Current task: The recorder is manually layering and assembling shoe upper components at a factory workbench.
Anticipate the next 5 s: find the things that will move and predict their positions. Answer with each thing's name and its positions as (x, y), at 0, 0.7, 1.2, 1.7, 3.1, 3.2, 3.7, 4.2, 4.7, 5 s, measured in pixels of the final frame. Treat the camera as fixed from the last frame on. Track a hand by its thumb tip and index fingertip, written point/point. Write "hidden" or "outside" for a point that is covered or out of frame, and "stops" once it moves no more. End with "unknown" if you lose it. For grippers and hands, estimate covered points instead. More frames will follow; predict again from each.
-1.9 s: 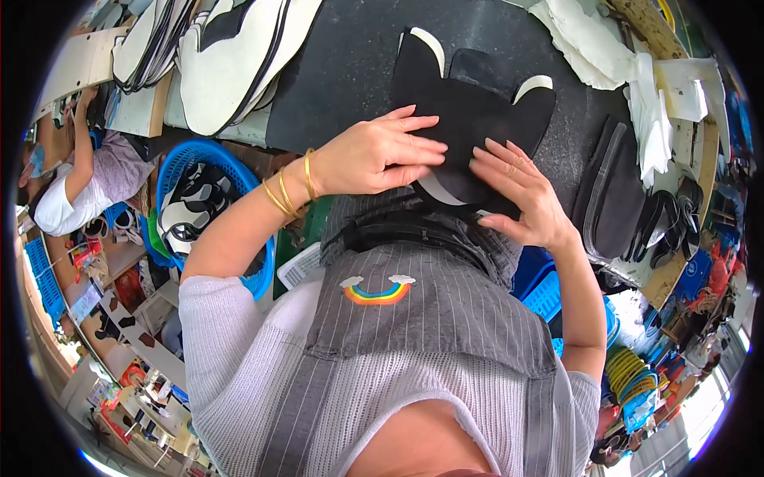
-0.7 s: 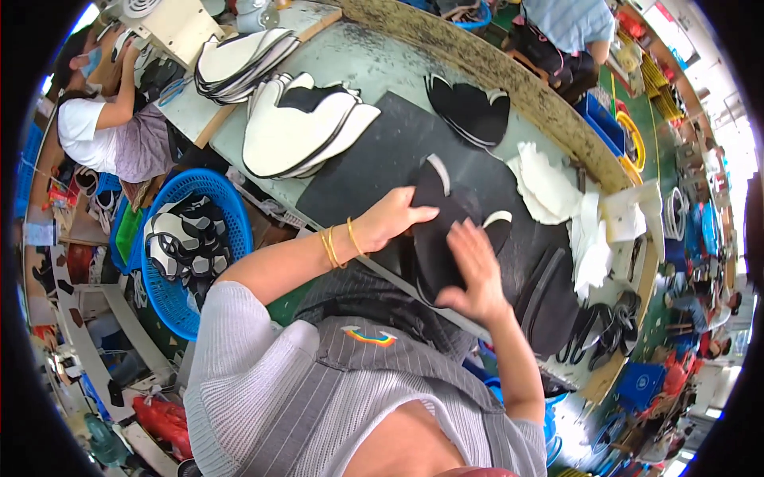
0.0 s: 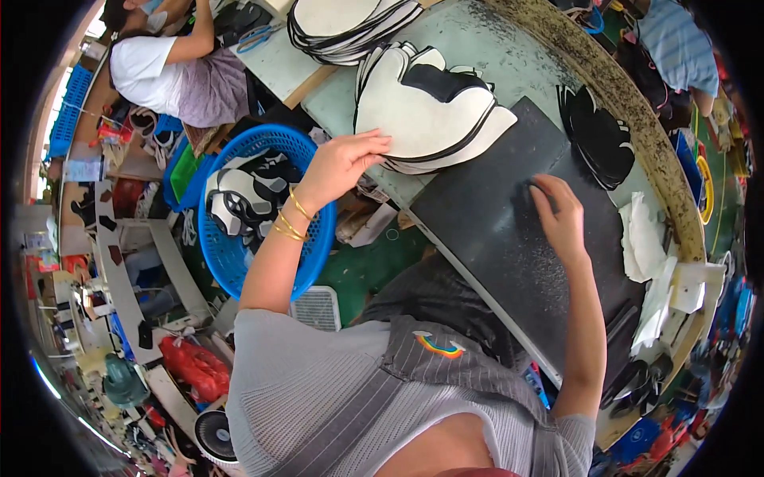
cream U-shaped shoe upper: (420, 119) (423, 100) (555, 266) (562, 285) stops
thin white toe reinforcement piece: hidden hidden hidden hidden (642, 236) (644, 232) (635, 233) (658, 261) (663, 305) (634, 320)
right hand: (538, 191)/(540, 178) (408, 170)/(421, 150) (637, 301)/(638, 298) (625, 259)/(627, 258) (634, 249)/(637, 250) (631, 248)/(636, 248) (635, 240)/(642, 237) (673, 279)/(668, 275) (683, 314)/(683, 304) (654, 305)/(652, 296)

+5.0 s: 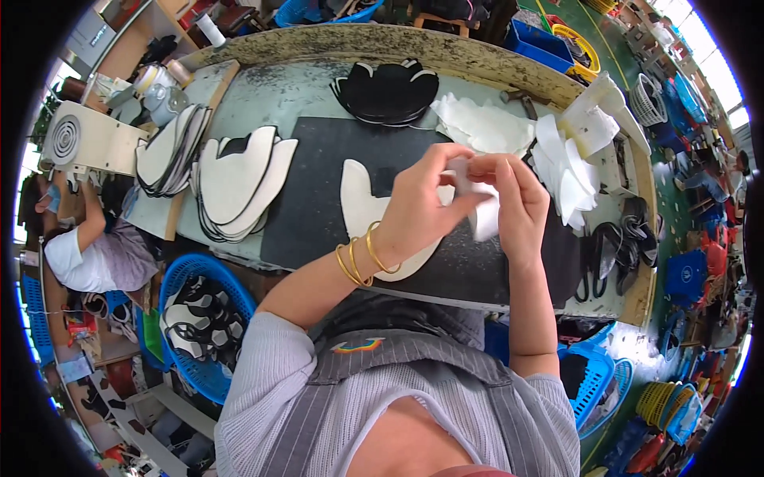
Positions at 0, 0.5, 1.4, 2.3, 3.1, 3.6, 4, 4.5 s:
thin white toe reinforcement piece: (480, 200) (457, 219) (577, 187) (403, 210) (427, 251) (426, 214) (417, 220) (409, 216)
left hand: (485, 200)/(472, 152) (448, 179)/(450, 172) (510, 167)/(520, 110) (413, 212)/(421, 197) (432, 244)/(422, 239) (421, 220)/(433, 217) (419, 227)/(428, 221) (437, 229)/(442, 221)
right hand: (492, 168)/(480, 162) (462, 180)/(466, 171) (607, 190)/(599, 190) (435, 232)/(436, 211) (494, 221)/(484, 231) (437, 230)/(432, 214) (432, 235)/(426, 216) (450, 229)/(451, 219)

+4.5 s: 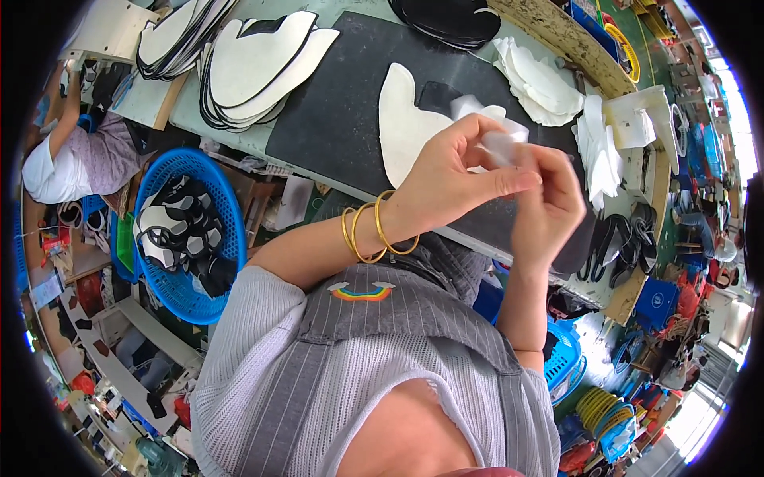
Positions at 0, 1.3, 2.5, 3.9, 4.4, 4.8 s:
thin white toe reinforcement piece: (492, 131) (425, 171) (410, 160) (463, 158) (430, 180) (428, 181)
left hand: (515, 155)/(517, 149) (406, 152)/(403, 145) (482, 201)/(497, 142) (449, 109)/(461, 117) (405, 162)/(404, 144) (419, 219)/(437, 187)
right hand: (517, 161)/(523, 151) (453, 173)/(454, 168) (489, 193)/(477, 194) (501, 185)/(496, 164) (465, 181)/(459, 168) (462, 189)/(463, 173)

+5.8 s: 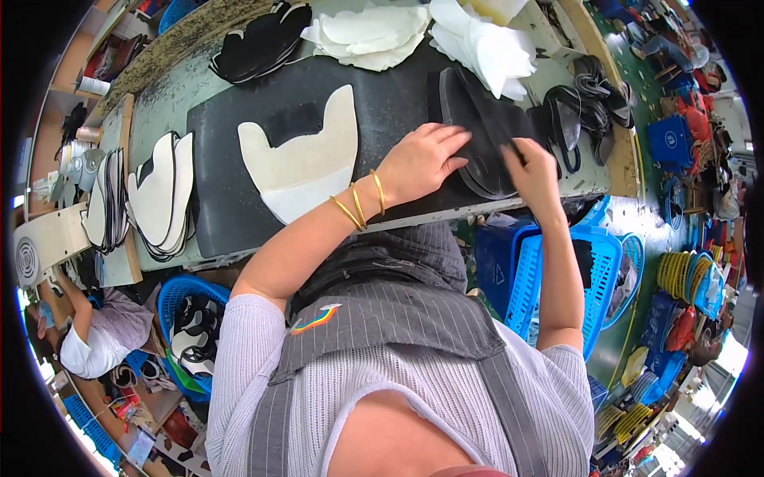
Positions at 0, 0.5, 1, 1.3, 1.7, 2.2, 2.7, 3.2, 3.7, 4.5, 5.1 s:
black fabric lining piece: (489, 131) (487, 136) (450, 108) (400, 126) (340, 128) (279, 126) (303, 162) (355, 208) (382, 207) (286, 173) (300, 184)
clear plastic backing film: hidden (487, 136) (442, 110) (401, 115) (323, 122) (325, 124) (350, 131) (475, 241) hidden hidden hidden
yellow-brown tape backing strip: hidden hidden hidden hidden hidden hidden hidden hidden (366, 232) (325, 168) (351, 166)
left hand: (463, 163)/(464, 137) (442, 164)/(433, 144) (446, 178)/(438, 148) (353, 136)/(368, 125) (308, 148)/(320, 138) (282, 143)/(300, 133) (302, 168)/(306, 172) (310, 159)/(323, 171) (350, 332)/(348, 303) (317, 185)/(318, 157) (350, 189)/(352, 171)
right hand: (505, 150)/(510, 147) (494, 191)/(493, 200) (453, 147)/(455, 142) (371, 134)/(362, 121) (323, 149)/(301, 136) (339, 109)/(337, 105) (365, 108)/(375, 106) (512, 249)/(513, 243) (427, 200)/(379, 179) (347, 181)/(327, 161) (371, 180)/(362, 162)

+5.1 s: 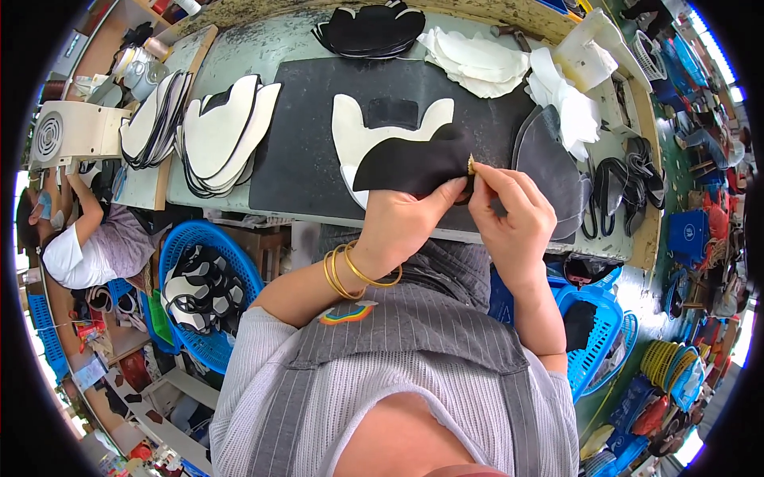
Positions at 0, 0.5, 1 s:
black fabric lining piece: (412, 163) (415, 164) (416, 178)
yellow-brown tape backing strip: (470, 165) (471, 169) (495, 173)
left hand: (465, 183)/(471, 169) (462, 192)/(461, 171) (460, 197)/(462, 186)
right hand: (479, 183)/(482, 165) (473, 189)/(478, 177) (528, 170)/(521, 167)

